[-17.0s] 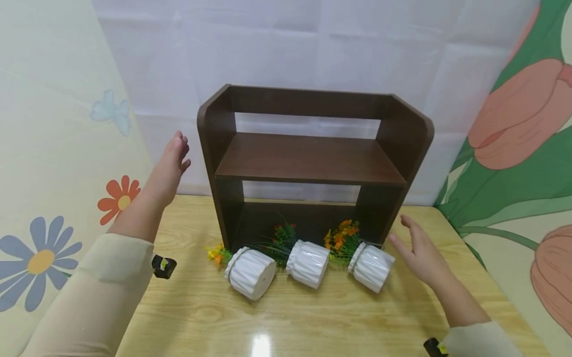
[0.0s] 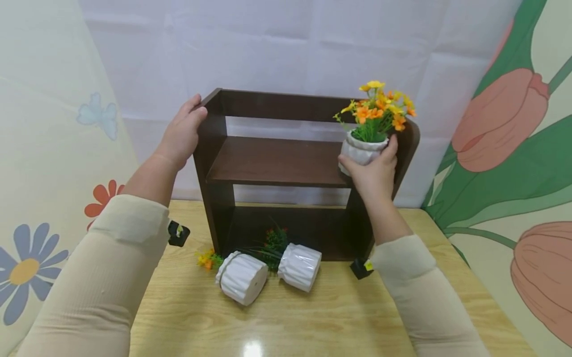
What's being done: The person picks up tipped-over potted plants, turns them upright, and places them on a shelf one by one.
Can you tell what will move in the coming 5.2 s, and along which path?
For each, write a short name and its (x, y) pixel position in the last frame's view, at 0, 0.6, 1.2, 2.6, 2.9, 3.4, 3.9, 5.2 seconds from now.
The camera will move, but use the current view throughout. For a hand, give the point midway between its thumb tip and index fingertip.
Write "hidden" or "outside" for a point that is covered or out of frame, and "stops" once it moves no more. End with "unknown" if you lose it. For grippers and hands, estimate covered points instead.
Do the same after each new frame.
right hand: (358, 144) (356, 154) (346, 176) (289, 245) (283, 252) (279, 258) (279, 261) (285, 257)

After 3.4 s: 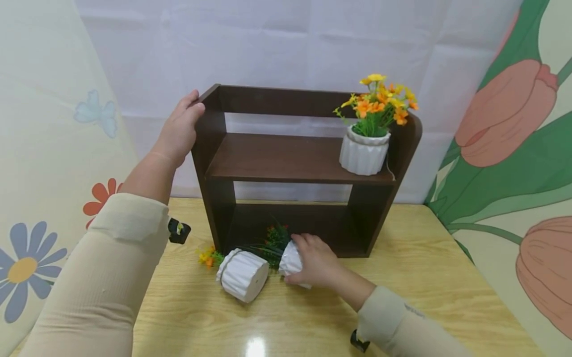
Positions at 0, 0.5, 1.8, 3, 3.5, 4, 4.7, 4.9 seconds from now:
white pot with grass and small red flowers: (292, 261) (291, 261) (296, 257) (307, 256) (312, 257) (318, 259) (325, 263) (325, 263)
right hand: (279, 256) (279, 259) (285, 255) (299, 257) (306, 258) (313, 260) (319, 263) (320, 263)

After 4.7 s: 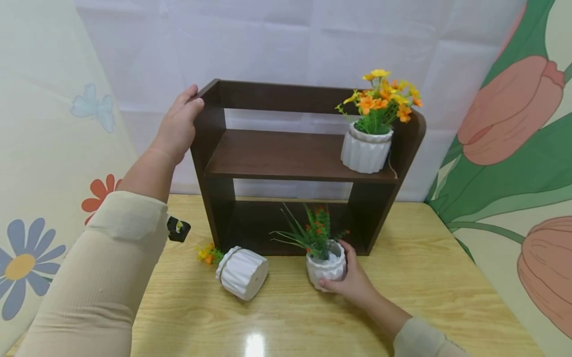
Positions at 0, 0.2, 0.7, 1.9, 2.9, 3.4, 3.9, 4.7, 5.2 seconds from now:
white pot with grass and small red flowers: (325, 262) (326, 262) (328, 264) (327, 265) (321, 254) (323, 236) (321, 212) (317, 170) (314, 149)
right hand: (319, 261) (320, 261) (322, 264) (321, 264) (315, 252) (317, 233) (314, 210) (310, 168) (306, 148)

